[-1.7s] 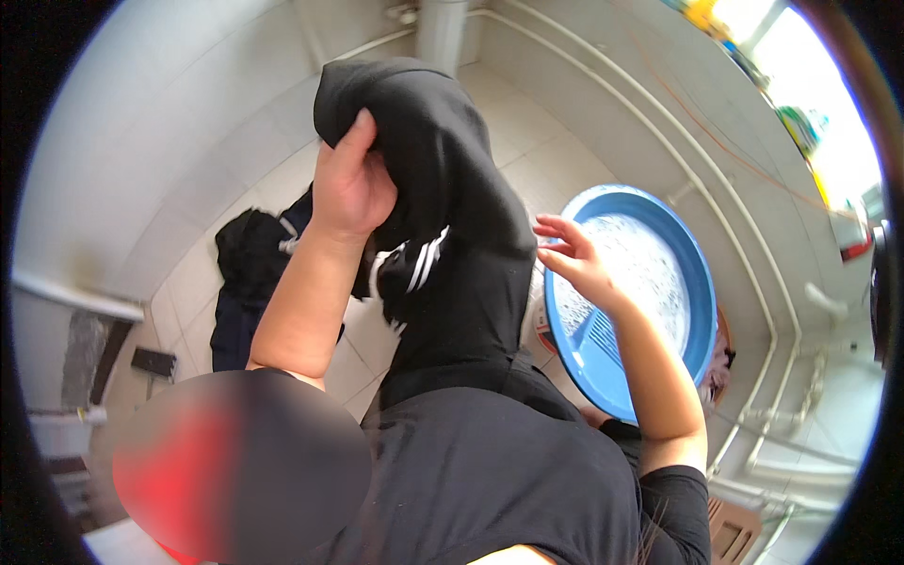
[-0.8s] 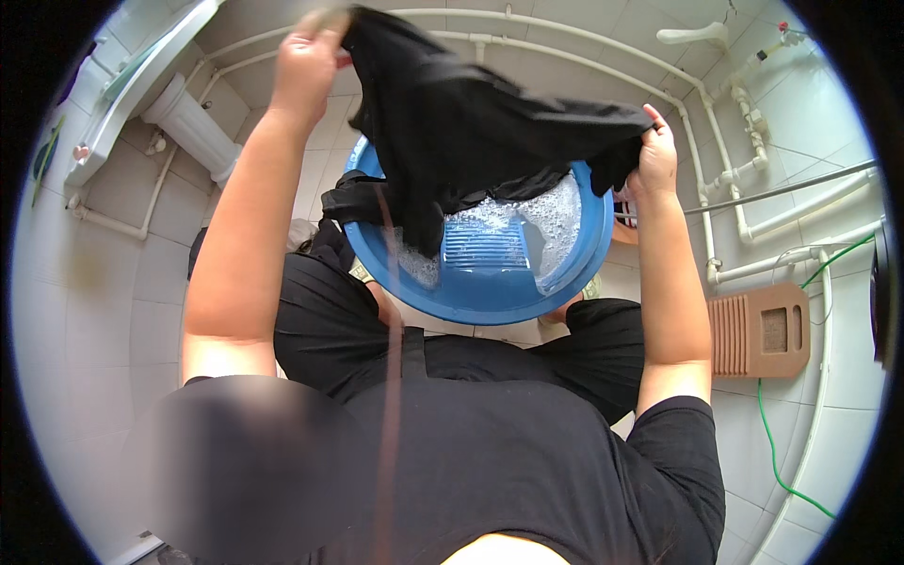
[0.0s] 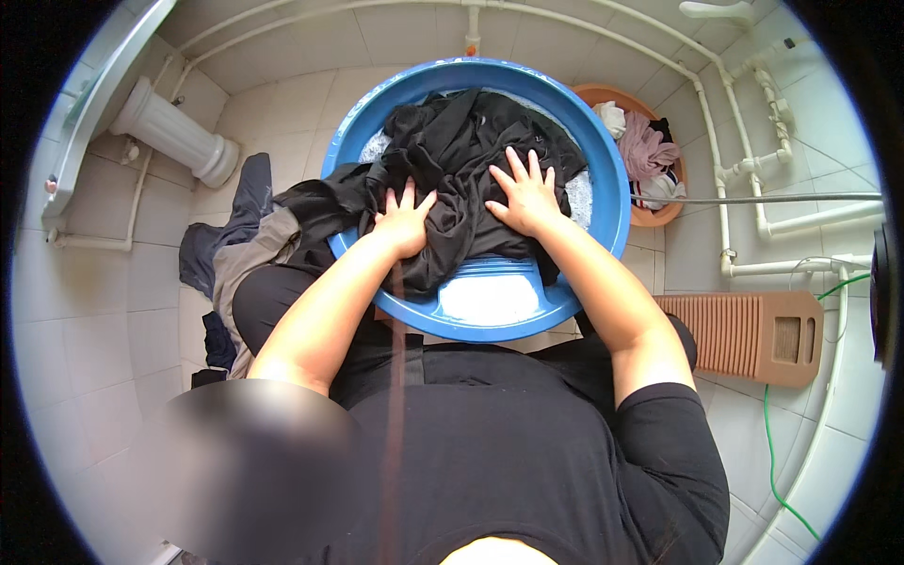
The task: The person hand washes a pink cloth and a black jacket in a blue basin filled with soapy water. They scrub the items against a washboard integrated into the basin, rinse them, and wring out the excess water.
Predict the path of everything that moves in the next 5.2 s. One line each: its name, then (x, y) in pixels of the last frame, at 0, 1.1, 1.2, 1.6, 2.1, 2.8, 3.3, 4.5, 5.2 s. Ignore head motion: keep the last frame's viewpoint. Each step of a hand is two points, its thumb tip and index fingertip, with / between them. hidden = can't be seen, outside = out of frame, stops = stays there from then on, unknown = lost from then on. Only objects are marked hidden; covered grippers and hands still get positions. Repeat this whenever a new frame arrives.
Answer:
black jacket: (459, 184) (454, 154) (449, 156) (451, 154) (452, 144) (486, 176) (523, 167) (535, 170) (481, 212)
left hand: (428, 236)/(434, 193) (428, 179)/(432, 175) (425, 170)/(421, 156) (452, 204)/(433, 184) (425, 189)/(426, 179) (476, 151)/(481, 128) (457, 200)/(478, 174) (490, 202)/(482, 145) (432, 187)/(449, 190)
right hand: (490, 205)/(495, 165) (509, 184)/(526, 183) (502, 187)/(520, 185) (506, 204)/(522, 187) (510, 183)/(533, 191) (516, 151)/(490, 160) (577, 123)/(566, 122) (539, 140)/(526, 136) (513, 188)/(535, 172)

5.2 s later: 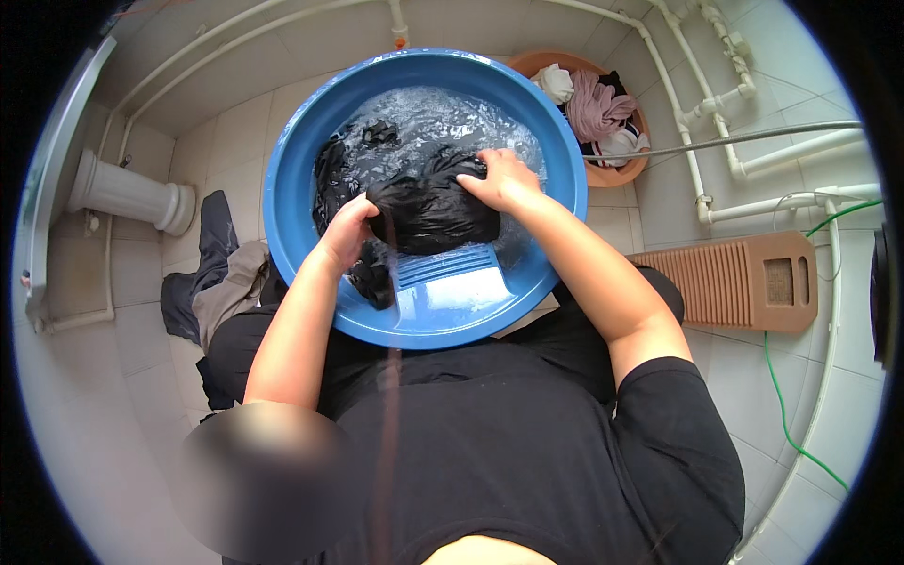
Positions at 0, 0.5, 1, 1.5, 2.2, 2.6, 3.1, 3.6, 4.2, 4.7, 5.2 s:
black jacket: (431, 209) (424, 193) (427, 196) (431, 204) (436, 232) (431, 226) (433, 229) (438, 255) (431, 194) (457, 147) (451, 137)
left hand: (375, 196)/(394, 194) (428, 215)/(431, 212) (425, 218)/(419, 221) (417, 209)/(417, 212) (431, 242)/(426, 245) (415, 204)/(407, 201) (416, 183)/(410, 190) (434, 228)/(429, 236) (365, 165)/(385, 164) (458, 230)/(447, 189) (458, 230)/(445, 193)
right hand: (459, 178)/(482, 155) (434, 223)/(443, 229) (436, 231)/(452, 222) (428, 217)/(439, 210) (436, 277)/(444, 248) (423, 229)/(432, 205) (420, 214)/(437, 183) (430, 249)/(434, 238) (468, 170)/(490, 151) (457, 187)/(474, 161) (488, 181)/(489, 172)

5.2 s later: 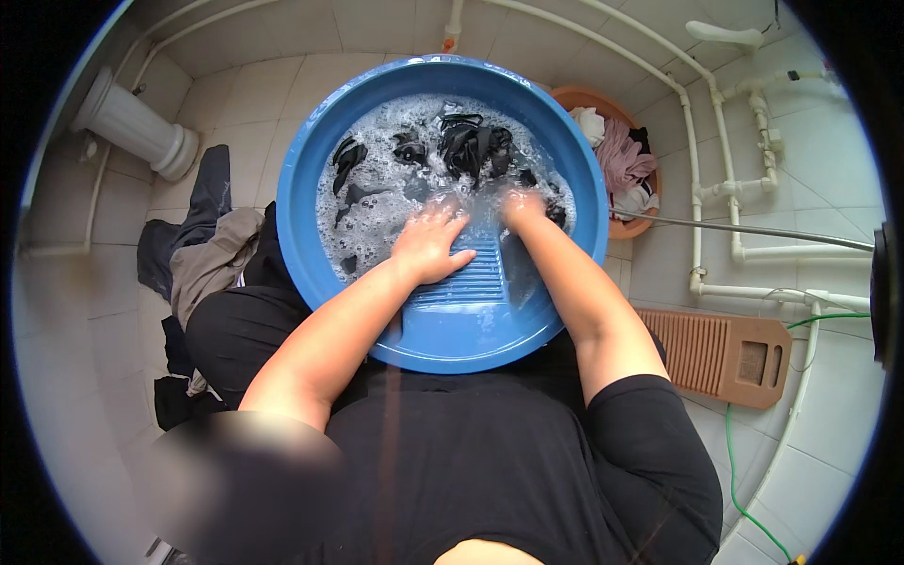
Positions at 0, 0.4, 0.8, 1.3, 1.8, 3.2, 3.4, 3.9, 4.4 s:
black jacket: (477, 155) (489, 199) (509, 197) (444, 244) (452, 276) (455, 251) (456, 270) (449, 279) (453, 227)
left hand: (469, 254)/(463, 214) (472, 203)/(471, 152) (474, 157)/(515, 154) (398, 209)/(404, 182) (441, 249)/(436, 238) (439, 215)/(428, 214) (450, 281)/(434, 277) (452, 239)/(437, 252) (396, 175)/(401, 192)
right hand: (503, 209)/(505, 199) (520, 187)/(496, 167) (549, 182)/(507, 176) (468, 202)/(477, 198) (446, 266)/(453, 257) (461, 222)/(475, 218) (449, 299)/(462, 274) (444, 255)/(446, 250) (486, 246)/(515, 197)

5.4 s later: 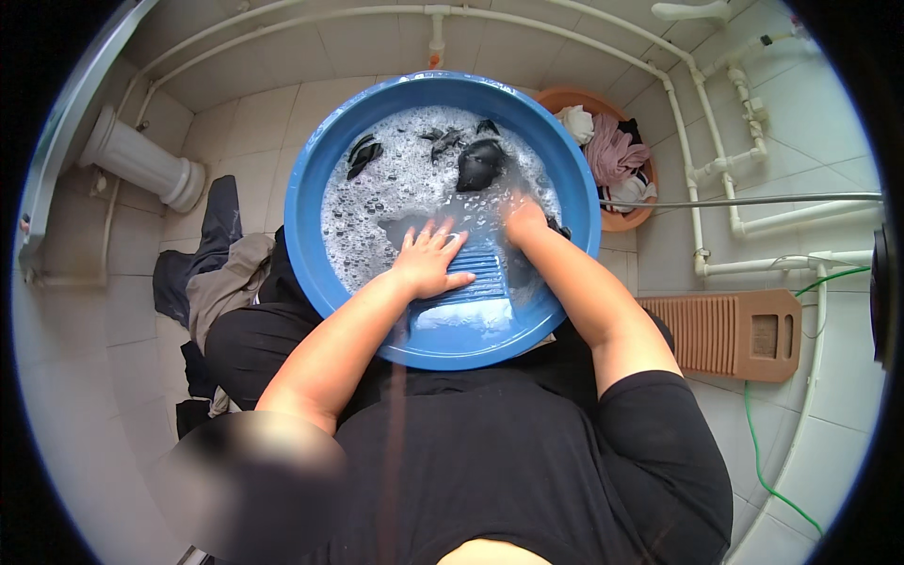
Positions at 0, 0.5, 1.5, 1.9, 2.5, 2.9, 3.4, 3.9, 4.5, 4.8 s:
black jacket: (483, 169) (486, 199) (441, 228) (449, 254) (450, 262) (448, 256) (444, 284) (448, 295) (452, 285) (450, 286)
left hand: (469, 280)/(463, 233) (474, 205)/(468, 157) (389, 189)/(410, 195) (428, 222)/(422, 219) (436, 223)/(425, 213) (440, 207)/(428, 208) (436, 224)/(432, 218) (435, 240)/(433, 246) (442, 265)/(436, 269) (433, 237)/(428, 252)
right hand: (507, 223)/(506, 199) (520, 193)/(517, 187) (483, 205)/(456, 207) (450, 214)/(453, 207) (446, 223)/(458, 214) (448, 211)/(466, 212) (442, 240)/(449, 236) (439, 263)/(447, 251) (444, 299)/(450, 274) (438, 259)/(440, 250)

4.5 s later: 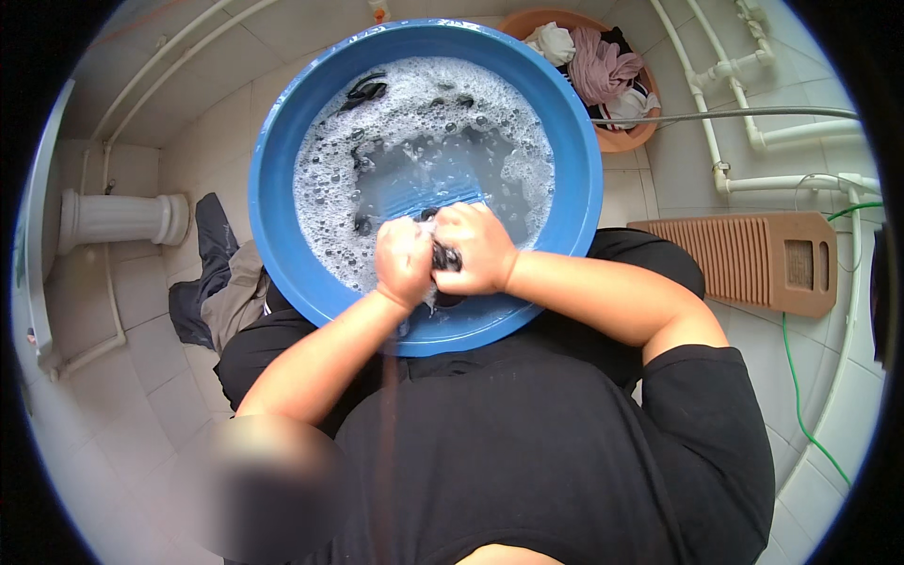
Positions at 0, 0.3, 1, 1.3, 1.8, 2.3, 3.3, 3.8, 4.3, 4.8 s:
black jacket: (445, 257) (445, 256) (487, 148) (480, 128) (479, 114) (456, 149) (433, 220) (437, 222) (439, 236) (436, 236)
left hand: (429, 238)/(425, 242) (413, 208)/(414, 224) (385, 178)/(385, 176) (458, 238)/(434, 193) (463, 234)/(439, 190) (450, 164)/(438, 128) (364, 171)/(385, 173) (430, 231)/(420, 209) (415, 200)/(411, 198) (419, 197)/(415, 204)
right hand: (438, 275)/(439, 245) (423, 231)/(426, 219) (528, 131)/(550, 113) (513, 194)/(483, 153) (505, 177)/(499, 159) (494, 148)/(449, 134) (448, 171)/(427, 184) (445, 236)/(454, 218) (432, 219)/(442, 194) (427, 225)/(433, 205)

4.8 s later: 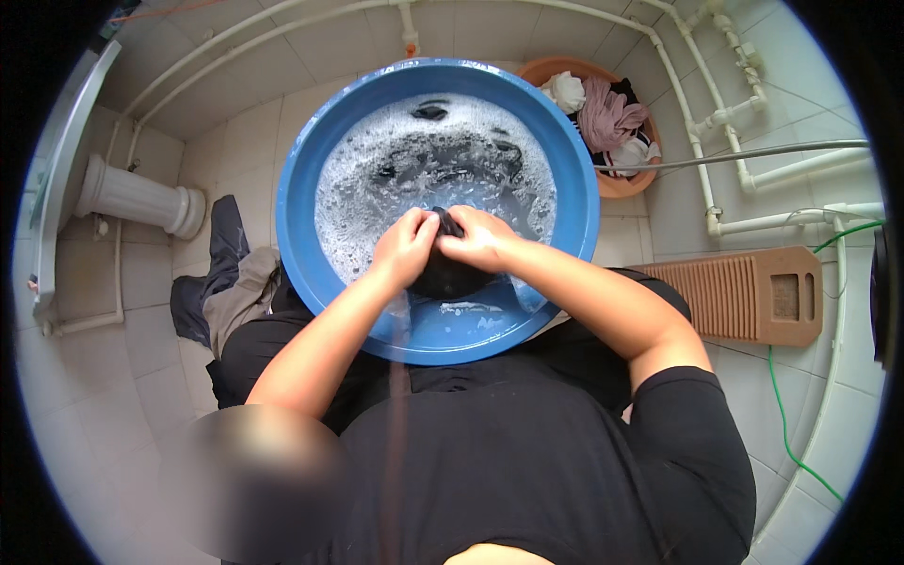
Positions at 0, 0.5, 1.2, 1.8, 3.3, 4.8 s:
black jacket: (446, 257) (444, 256) (446, 274) (493, 187) (503, 160) (440, 238)
left hand: (435, 219)/(429, 226) (434, 217)/(421, 217) (442, 236)/(436, 243) (424, 226)/(408, 208) (461, 263)/(449, 220) (406, 193)/(414, 190)
right hand: (439, 246)/(446, 229) (438, 238)/(452, 220) (438, 250)/(440, 243) (515, 182)/(534, 164) (507, 213)/(506, 202) (452, 200)/(451, 207)

